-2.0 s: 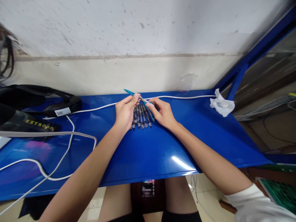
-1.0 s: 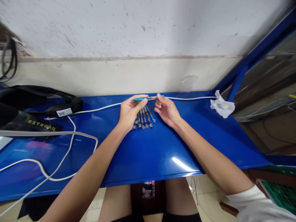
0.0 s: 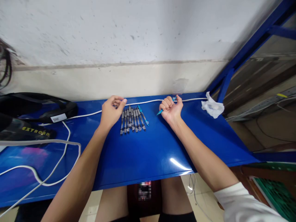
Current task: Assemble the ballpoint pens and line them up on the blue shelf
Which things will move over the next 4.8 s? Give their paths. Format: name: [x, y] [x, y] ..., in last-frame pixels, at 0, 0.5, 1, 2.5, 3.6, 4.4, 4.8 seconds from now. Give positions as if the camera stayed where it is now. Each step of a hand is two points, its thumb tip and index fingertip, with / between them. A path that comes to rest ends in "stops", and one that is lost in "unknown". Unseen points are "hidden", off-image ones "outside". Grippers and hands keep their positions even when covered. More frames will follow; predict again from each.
blue ballpoint pen: [166, 107] [168, 107] [174, 96] [171, 114] stops
grey ballpoint pen: [122, 122] [122, 122] [118, 123] [120, 107] [128, 99] stops
left hand: [126, 100]/[124, 101] [127, 108]/[128, 106] [125, 109]/[128, 107] [124, 114]/[121, 109] [127, 104]/[130, 96] [137, 103]/[136, 97] [137, 103]/[135, 102]
right hand: [176, 94]/[174, 104] [177, 95]/[176, 105] [176, 91]/[172, 96] [171, 119]/[168, 119] [139, 110]/[138, 108] stops

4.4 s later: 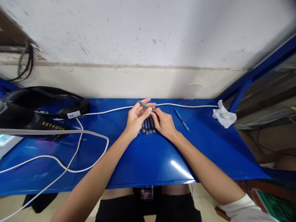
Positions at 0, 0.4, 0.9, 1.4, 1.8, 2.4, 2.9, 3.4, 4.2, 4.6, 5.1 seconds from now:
grey ballpoint pen: [148, 109] [147, 108] [150, 107] [149, 108] [149, 108] [149, 110] [143, 105] [140, 104] [149, 108] stops
left hand: [153, 108]/[151, 101] [152, 108]/[150, 107] [152, 108]/[149, 103] [150, 107]/[147, 104] [150, 106]/[147, 107] [148, 104]/[143, 110] [140, 100]/[140, 103] [134, 98]/[134, 99] [149, 105]/[149, 104] [152, 107]/[151, 106] [152, 107]/[151, 106]

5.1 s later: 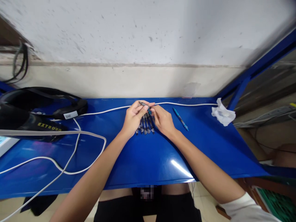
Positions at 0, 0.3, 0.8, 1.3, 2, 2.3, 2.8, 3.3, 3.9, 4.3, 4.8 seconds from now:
grey ballpoint pen: [149, 107] [149, 108] [149, 108] [149, 107] [148, 107] [148, 107] [147, 107] [146, 108] [150, 105] [156, 104] [156, 107]
left hand: [149, 106]/[149, 105] [149, 106]/[150, 105] [149, 107]/[150, 105] [149, 107]/[149, 105] [147, 106]/[148, 104] [147, 105]/[148, 105] [149, 107]/[148, 105] [148, 106]/[145, 102] [149, 107]/[143, 101] [151, 110]/[152, 106] [153, 113]/[155, 109]
right hand: [151, 111]/[148, 111] [151, 111]/[146, 109] [149, 112]/[149, 108] [150, 112]/[148, 108] [150, 111]/[149, 110] [151, 112]/[146, 109] [150, 112]/[150, 112] [151, 108]/[150, 115] [157, 101]/[156, 105] [157, 103]/[155, 103] [159, 101]/[160, 106]

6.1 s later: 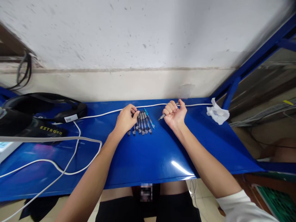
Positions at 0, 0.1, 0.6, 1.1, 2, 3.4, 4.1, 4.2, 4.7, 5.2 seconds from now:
grey ballpoint pen: [169, 112] [168, 112] [168, 104] [173, 113] [171, 120] [171, 122] stops
grey ballpoint pen: [129, 129] [129, 129] [129, 129] [126, 129] [125, 117] [142, 111] [144, 111] [144, 110] [145, 110] [142, 112]
left hand: [138, 113]/[137, 112] [136, 113]/[136, 111] [132, 111]/[133, 110] [132, 115]/[132, 110] [128, 101]/[127, 98] [141, 106]/[144, 102] [144, 108]/[141, 108] [144, 108]/[145, 105] [146, 109]/[145, 106] [145, 108]/[142, 109]
right hand: [178, 98]/[178, 110] [176, 96]/[176, 109] [179, 95]/[165, 102] [171, 119]/[167, 111] [171, 120]/[169, 119] [150, 115]/[148, 115] [147, 117]/[147, 119] [148, 116]/[147, 117] [149, 116]/[147, 116] [147, 118]/[147, 118]

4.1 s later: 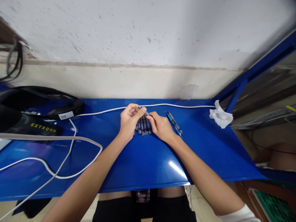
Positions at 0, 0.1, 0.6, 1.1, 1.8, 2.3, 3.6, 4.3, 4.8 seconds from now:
grey ballpoint pen: [147, 113] [148, 112] [148, 112] [146, 114] [146, 112] [141, 109] [140, 108] [146, 111] [146, 110]
left hand: [145, 107]/[143, 108] [146, 108]/[147, 104] [148, 109]/[147, 106] [147, 108]/[144, 109] [149, 110]/[146, 110] [143, 105]/[140, 108] [140, 103]/[140, 103] [149, 109]/[148, 106] [148, 109]/[148, 106]
right hand: [148, 118]/[148, 119] [150, 117]/[148, 118] [150, 116]/[148, 116] [148, 118]/[148, 118] [150, 116]/[147, 115] [149, 116]/[150, 114] [149, 116]/[152, 116] [149, 116]/[151, 116] [149, 116]/[148, 113]

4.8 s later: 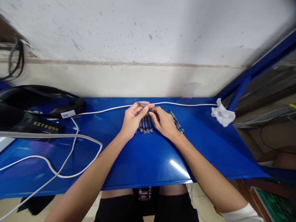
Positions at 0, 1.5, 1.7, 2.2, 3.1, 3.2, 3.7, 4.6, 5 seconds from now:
grey ballpoint pen: [148, 108] [148, 108] [148, 108] [147, 108] [145, 107] [145, 107] [145, 107] [176, 113] [177, 114]
left hand: [149, 107]/[149, 104] [151, 109]/[148, 106] [151, 109]/[148, 106] [149, 109]/[146, 105] [147, 108]/[144, 103] [147, 107]/[144, 103] [147, 107]/[144, 103] [136, 109]/[137, 110] [137, 111]/[137, 109]
right hand: [151, 114]/[149, 111] [151, 114]/[150, 112] [152, 113]/[150, 112] [153, 113]/[150, 113] [152, 113]/[151, 112] [153, 113]/[151, 113] [151, 112]/[150, 116] [187, 94]/[184, 109] [191, 97]/[188, 110]

